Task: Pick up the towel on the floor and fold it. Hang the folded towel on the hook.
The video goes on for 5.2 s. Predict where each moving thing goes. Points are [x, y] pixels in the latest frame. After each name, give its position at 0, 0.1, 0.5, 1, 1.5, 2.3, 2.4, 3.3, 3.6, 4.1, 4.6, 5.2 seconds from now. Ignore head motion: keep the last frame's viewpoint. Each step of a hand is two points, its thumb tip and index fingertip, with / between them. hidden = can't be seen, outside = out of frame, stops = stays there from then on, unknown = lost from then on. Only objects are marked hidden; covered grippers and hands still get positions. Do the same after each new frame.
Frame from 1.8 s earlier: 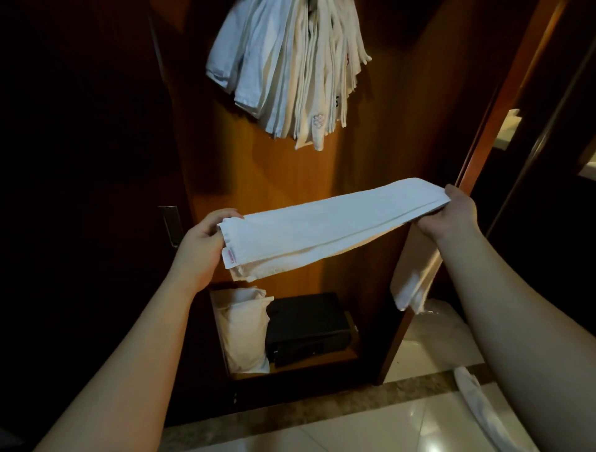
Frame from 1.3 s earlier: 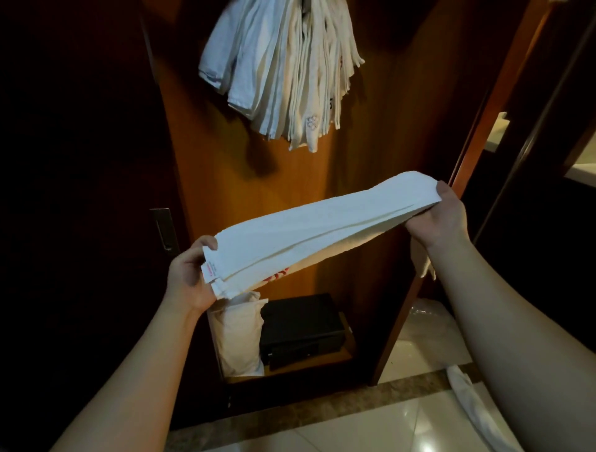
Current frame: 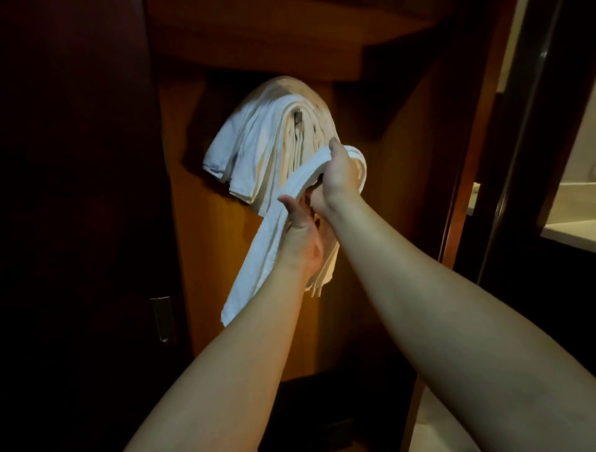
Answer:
white towel with red flower logo: [312, 168] [310, 171] [302, 157] [301, 87] [289, 93] [293, 92] [293, 93] hidden hidden hidden hidden hidden
left hand: [278, 184]/[307, 186] [265, 183]/[292, 182] [270, 153]/[281, 168] [280, 61]/[290, 94] [270, 78]/[278, 96] [252, 164]/[238, 171] [252, 170]/[233, 181] [367, 340]/[358, 321] [462, 414]/[449, 393] outside outside outside
right hand: [323, 139]/[308, 155] [328, 147]/[320, 158] [337, 150]/[333, 161] [335, 77]/[331, 93] [317, 87]/[310, 105] [328, 140]/[323, 149] [326, 155]/[325, 162] [406, 350]/[408, 336] outside/[508, 449] outside outside outside

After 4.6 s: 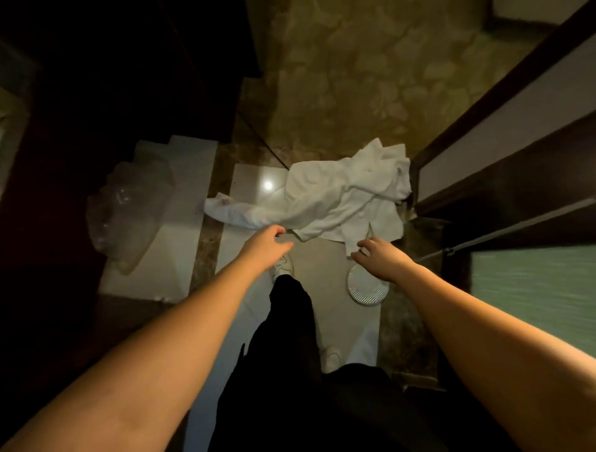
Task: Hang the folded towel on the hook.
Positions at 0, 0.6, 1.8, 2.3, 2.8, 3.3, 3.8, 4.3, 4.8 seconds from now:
white towel with red flower logo: [300, 207] [300, 207] [315, 182] [303, 110] [243, 68] [109, 236] hidden hidden hidden
left hand: [294, 242]/[285, 230] [309, 185]/[306, 184] [308, 169]/[310, 173] [287, 91]/[293, 97] [202, 6]/[213, 11] outside unknown
right hand: [351, 253]/[359, 244] [345, 199]/[349, 205] [328, 162]/[321, 168] [315, 51]/[327, 41] outside outside unknown

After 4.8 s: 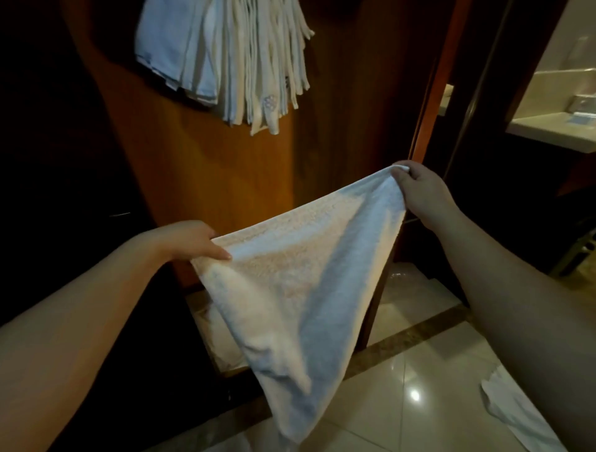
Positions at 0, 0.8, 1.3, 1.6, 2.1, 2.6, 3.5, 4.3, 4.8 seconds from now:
white towel with red flower logo: [312, 289] [290, 294] [305, 355] [309, 358] [311, 332] [320, 327] [318, 310] [318, 321] [309, 339]
left hand: [231, 257]/[219, 258] [204, 222]/[216, 233] [284, 259]/[296, 267] [297, 265]/[314, 275] [279, 257]/[320, 262] [278, 286]/[274, 282] [271, 258]/[273, 243] [267, 223]/[277, 223] [258, 246]/[268, 248]
right hand: [396, 165]/[385, 166] [374, 229]/[363, 241] [323, 257]/[305, 263] [314, 268]/[298, 261] [315, 267]/[308, 250] [343, 235]/[330, 238] [383, 222]/[363, 225] [366, 253]/[337, 244] [347, 251]/[335, 256]

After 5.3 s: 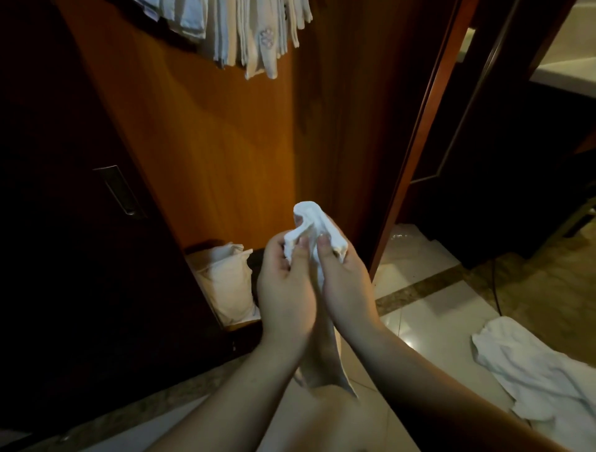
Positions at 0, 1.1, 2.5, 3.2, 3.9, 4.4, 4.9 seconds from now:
white towel with red flower logo: [317, 298] [325, 281] [301, 239] [288, 214] [296, 217] [293, 187] [297, 192]
left hand: [303, 237]/[305, 228] [297, 207]/[276, 171] [305, 148]/[311, 143] [262, 66]/[270, 74] [266, 53]/[282, 57] [270, 23]/[272, 29] [265, 13]/[267, 20]
right hand: [320, 239]/[315, 223] [331, 209]/[312, 200] [340, 128]/[308, 136] [325, 187]/[294, 197] [318, 206]/[295, 202] [322, 193]/[310, 183] [331, 172]/[327, 177]

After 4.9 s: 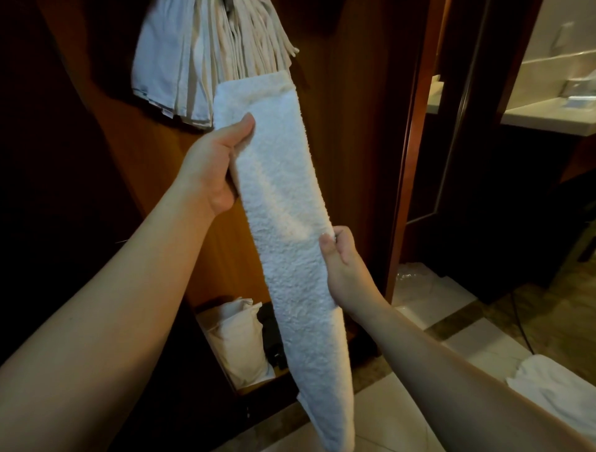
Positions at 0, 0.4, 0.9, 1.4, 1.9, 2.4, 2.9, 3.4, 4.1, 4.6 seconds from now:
white towel with red flower logo: [293, 252] [305, 257] [313, 260] [321, 277] [324, 273] [321, 299] [334, 291] [314, 219] [328, 188] [309, 194]
left hand: [256, 122]/[258, 123] [263, 126]/[268, 127] [275, 136]/[276, 138] [289, 153]/[280, 157] [302, 163]/[292, 169] [298, 182]/[286, 190] [287, 212]/[292, 224] [329, 251]/[290, 219] [251, 254]/[244, 254] [186, 239]/[179, 228]
right hand: [321, 232]/[318, 236] [314, 269]/[302, 252] [325, 265]/[320, 276] [326, 262]/[312, 262] [327, 270]/[321, 290] [329, 312]/[312, 306] [317, 227]/[324, 239] [312, 170]/[318, 188] [360, 117]/[360, 139] [385, 116]/[389, 144]

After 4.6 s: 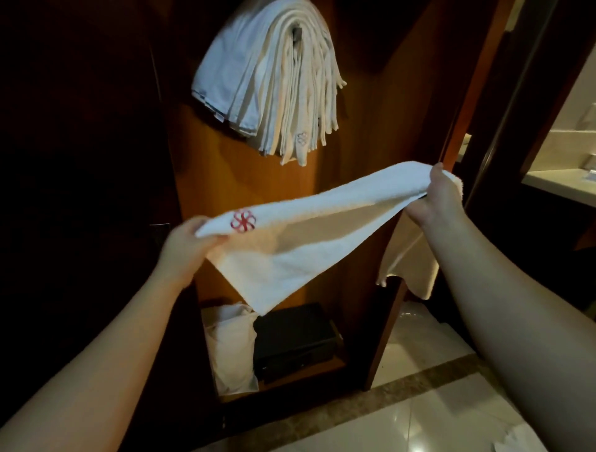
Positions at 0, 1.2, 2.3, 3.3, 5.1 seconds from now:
white towel with red flower logo: [345, 214] [328, 224] [350, 226] [321, 105] outside
left hand: [226, 234]/[222, 222] [197, 237]/[200, 236] [261, 310]/[259, 295] [305, 136]/[324, 147] outside/[253, 1]
right hand: [426, 158]/[423, 183] [416, 207]/[402, 206] [418, 188]/[409, 200] [353, 77]/[335, 106] outside/[320, 18]

